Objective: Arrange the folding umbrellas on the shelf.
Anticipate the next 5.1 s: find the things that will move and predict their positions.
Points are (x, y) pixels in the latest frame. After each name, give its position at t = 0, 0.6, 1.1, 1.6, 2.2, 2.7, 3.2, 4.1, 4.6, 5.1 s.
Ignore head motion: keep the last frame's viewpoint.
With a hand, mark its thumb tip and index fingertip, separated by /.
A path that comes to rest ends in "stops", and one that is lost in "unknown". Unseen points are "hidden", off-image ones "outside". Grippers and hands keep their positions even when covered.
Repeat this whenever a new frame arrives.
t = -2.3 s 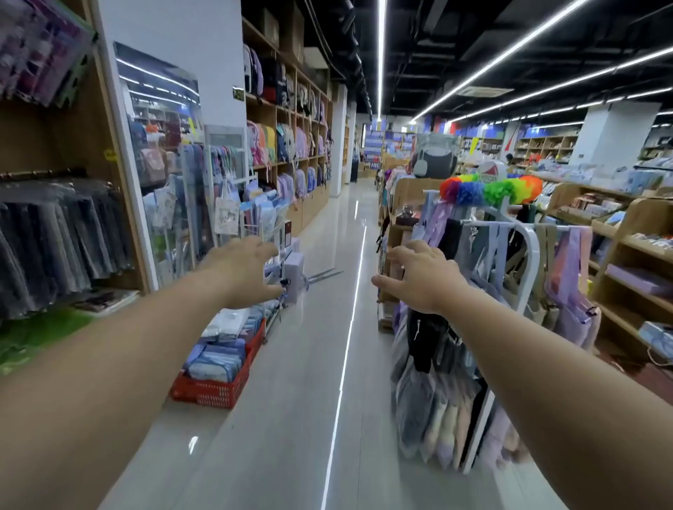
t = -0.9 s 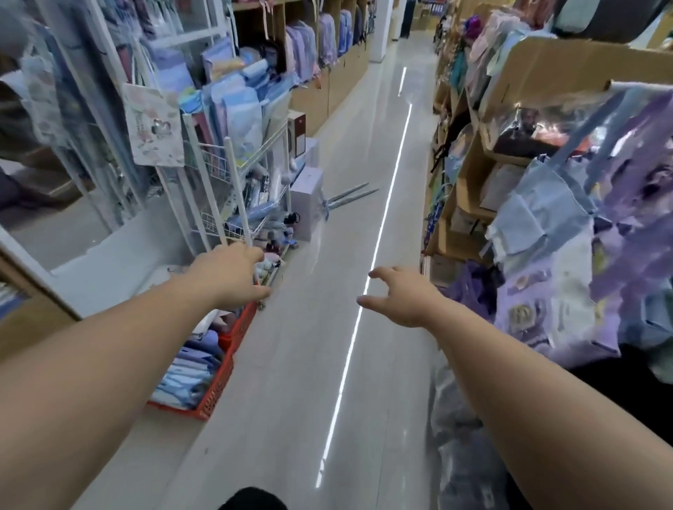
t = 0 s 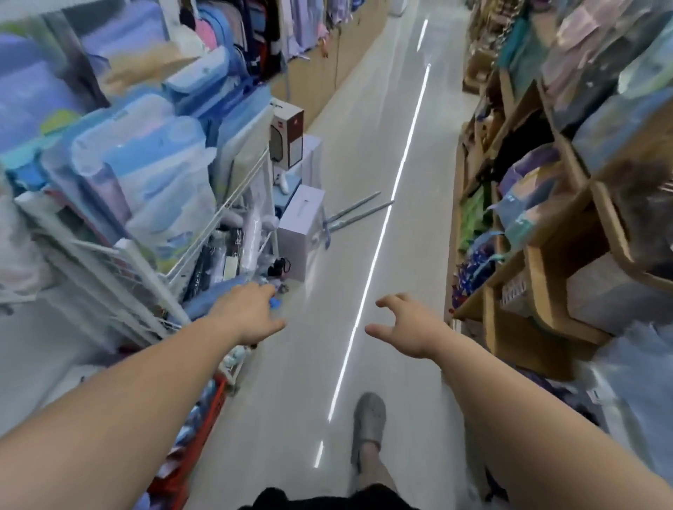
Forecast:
blue folding umbrella: (216, 297) (216, 297) (216, 297) (216, 297) (224, 291) (223, 291) (231, 288) (216, 303) (210, 302) (210, 300)
navy floral folding umbrella: hidden hidden hidden (199, 277) (199, 277) (199, 277) (199, 277) (199, 277) (201, 283) (212, 258)
white cartoon-print folding umbrella: hidden hidden hidden hidden (169, 276) (169, 276) (169, 276) (169, 276) (173, 277) (188, 252)
left hand: (286, 323)/(270, 303) (278, 260)/(256, 256) (264, 248)/(242, 251) (265, 252)/(244, 257) (223, 276)/(210, 287) (231, 277)/(207, 285) (246, 279)/(217, 283) (217, 298)/(201, 298) (206, 302)/(201, 296) (205, 299)/(199, 295)
right hand: (365, 326)/(378, 301) (314, 233)/(312, 226) (291, 214)/(284, 212) (273, 235)/(257, 230) (235, 270)/(218, 260) (220, 277)/(199, 273) (230, 278)/(217, 280) (216, 283)/(186, 279) (210, 281)/(190, 275) (218, 254)/(202, 244)

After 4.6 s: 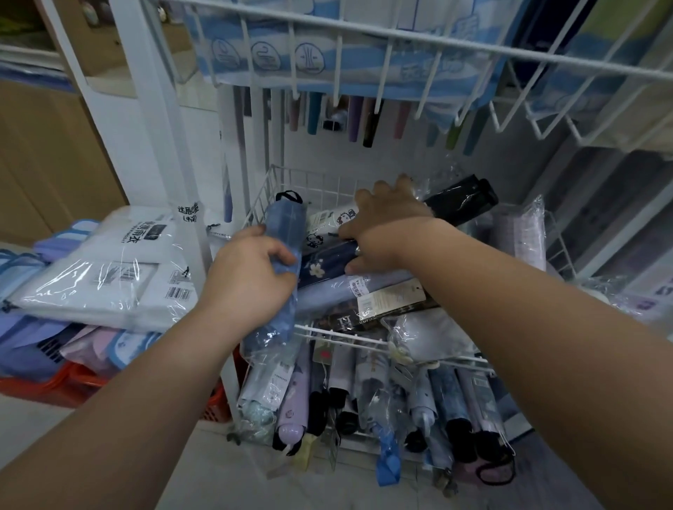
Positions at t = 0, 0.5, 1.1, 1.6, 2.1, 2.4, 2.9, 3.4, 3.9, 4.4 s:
blue folding umbrella: (280, 273) (288, 273) (320, 260) (309, 269) (309, 269) (309, 269) (305, 269) (295, 267) (292, 242) (279, 242)
navy floral folding umbrella: (336, 260) (389, 241) (486, 189) (527, 187) (531, 238) stops
white cartoon-print folding umbrella: (336, 221) (383, 202) (529, 187) (565, 194) (579, 230) (583, 244) (591, 268) stops
left hand: (285, 271)/(295, 256) (293, 269)/(300, 254) (348, 270)/(339, 246) (534, 214)/(527, 168) (539, 227)/(531, 187) (518, 243)/(505, 207) (331, 273)/(300, 250) (326, 287)/(312, 255) (294, 273)/(296, 234) (278, 293)/(280, 272)
right hand: (344, 268)/(344, 236) (402, 245)/(409, 208) (497, 217)/(525, 210) (529, 217)/(547, 217) (555, 235)/(564, 242) (539, 216)/(558, 191) (332, 255)/(327, 238) (343, 290)/(335, 273) (375, 268)/(371, 267) (363, 226)/(356, 209)

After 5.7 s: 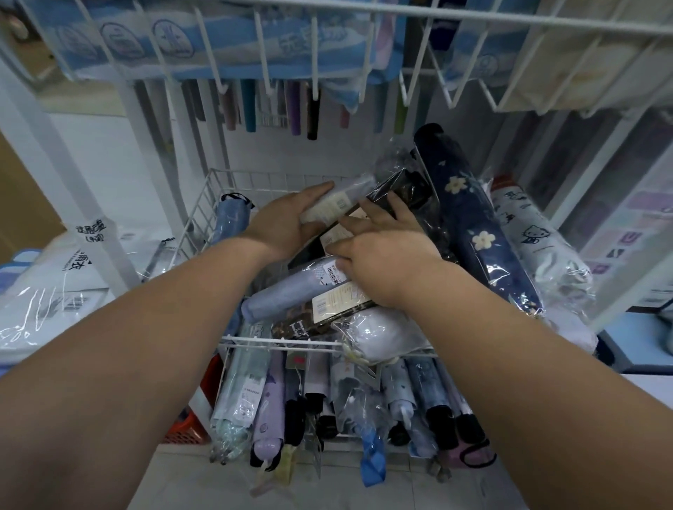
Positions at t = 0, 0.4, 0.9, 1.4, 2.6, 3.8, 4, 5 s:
slim pale gray folding umbrella with tag: (336, 202) (337, 193) (242, 238) (239, 256) (253, 257) (273, 242) stops
periwinkle folding umbrella: (298, 290) (298, 290) (285, 294) (306, 285) (336, 225) (339, 220) (338, 225) (340, 207)
black folding umbrella with tag: (363, 216) (363, 216) (369, 212) (367, 220) (411, 188) (426, 190) stops
brown patterned folding umbrella: (339, 306) (339, 306) (339, 306) (339, 306) (339, 306) (371, 302) (373, 302) (324, 264)
left hand: (323, 224)/(329, 183) (331, 212)/(330, 166) (264, 213)/(255, 164) (263, 226)/(250, 183) (268, 221)/(251, 183) (362, 299)/(362, 292) (357, 312)/(370, 286) (291, 287)/(312, 239)
right hand: (336, 254)/(322, 240) (337, 251)/(322, 241) (293, 298)/(296, 262) (318, 287)/(327, 254) (346, 239)/(363, 210) (352, 232)/(370, 197) (352, 235)/(370, 203) (358, 204)/(373, 195)

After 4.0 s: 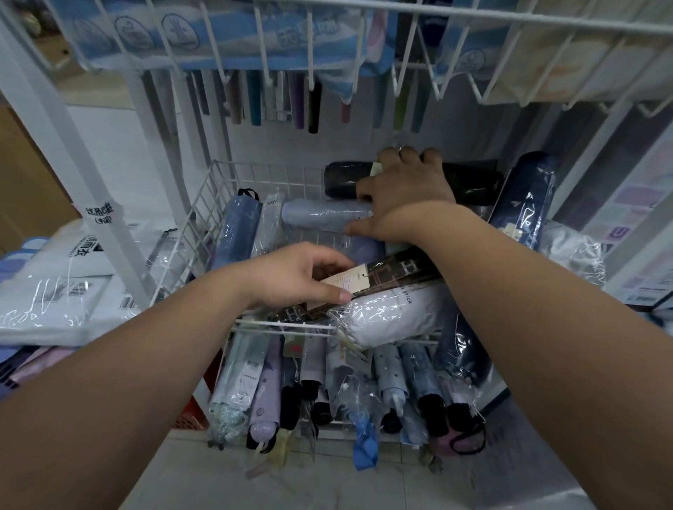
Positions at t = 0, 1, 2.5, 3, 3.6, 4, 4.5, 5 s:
periwinkle folding umbrella: (331, 216) (334, 198) (347, 203) (261, 223) (228, 220) (223, 242) (214, 236) (208, 233)
black folding umbrella with tag: (412, 182) (411, 180) (371, 172) (361, 206) (359, 212) (357, 212) (354, 212) (334, 227)
brown patterned folding umbrella: (355, 284) (307, 247) (328, 263) stops
left hand: (347, 299)/(360, 275) (283, 273)/(305, 228) (337, 180)/(317, 170) (260, 190)/(251, 156) (235, 179)/(246, 141) (235, 220)/(235, 192) (230, 206)/(222, 194) (350, 217)/(342, 189)
right hand: (345, 226)/(363, 195) (351, 195)/(366, 188) (358, 187)/(343, 181) (356, 209)/(329, 196) (354, 196)/(330, 178) (354, 199)/(329, 181) (352, 199)/(327, 181) (351, 202)/(336, 187)

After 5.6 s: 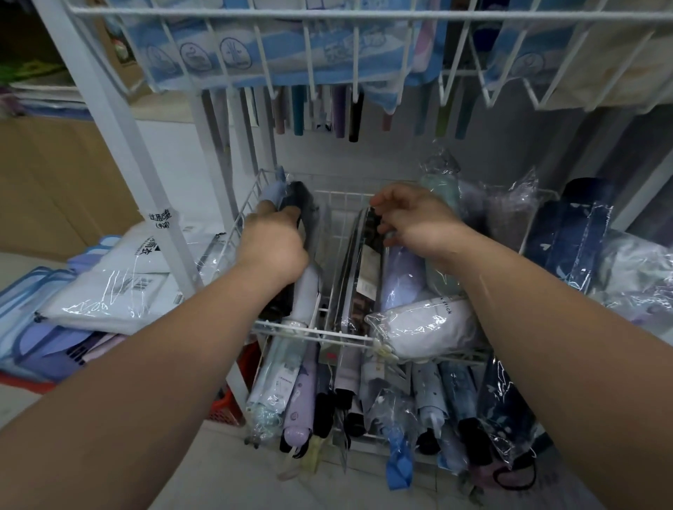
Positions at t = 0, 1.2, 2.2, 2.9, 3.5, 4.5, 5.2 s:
navy floral folding umbrella: (555, 268) (532, 320) (346, 234) (330, 257) (327, 267) (344, 252) (344, 252)
white folding umbrella with flower charm: (426, 327) (426, 327) (426, 327) (426, 327) (426, 327) (471, 313) (387, 282)
left hand: (294, 247)/(294, 219) (518, 387)/(510, 322) (328, 256)/(334, 227) (292, 278)/(296, 245) (297, 281)/(298, 227) (465, 343)/(472, 289) (365, 309)/(380, 251)
right hand: (389, 211)/(371, 205) (420, 174)/(403, 177) (330, 227)/(364, 188) (307, 271)/(325, 249) (307, 300)/(331, 241) (478, 288)/(486, 277) (391, 251)/(430, 223)

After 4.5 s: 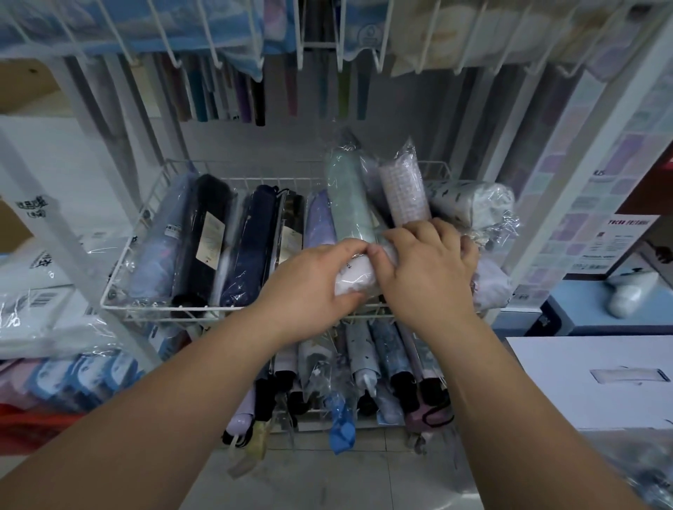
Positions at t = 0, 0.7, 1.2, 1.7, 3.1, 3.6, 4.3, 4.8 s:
black folding umbrella with tag: (202, 242) (202, 242) (202, 242) (184, 218) (183, 224) stops
white folding umbrella with flower charm: (373, 268) (275, 248) (247, 195) (234, 234) (220, 234) (226, 235) stops
mint green folding umbrella: (350, 200) (350, 200) (350, 200) (350, 200) (350, 200) (347, 218) (346, 211) (342, 209)
left hand: (368, 294)/(371, 247) (273, 275)/(280, 219) (250, 219)/(245, 196) (212, 266)/(201, 234) (222, 246)/(221, 216) (337, 242)/(334, 213) (322, 243)/(333, 212) (325, 220)/(326, 177)
right hand: (373, 243)/(386, 237) (290, 217)/(329, 192) (240, 210)/(278, 170) (231, 230)/(247, 187) (213, 274)/(239, 205) (363, 228)/(369, 208) (342, 235)/(349, 203) (335, 212)/(347, 164)

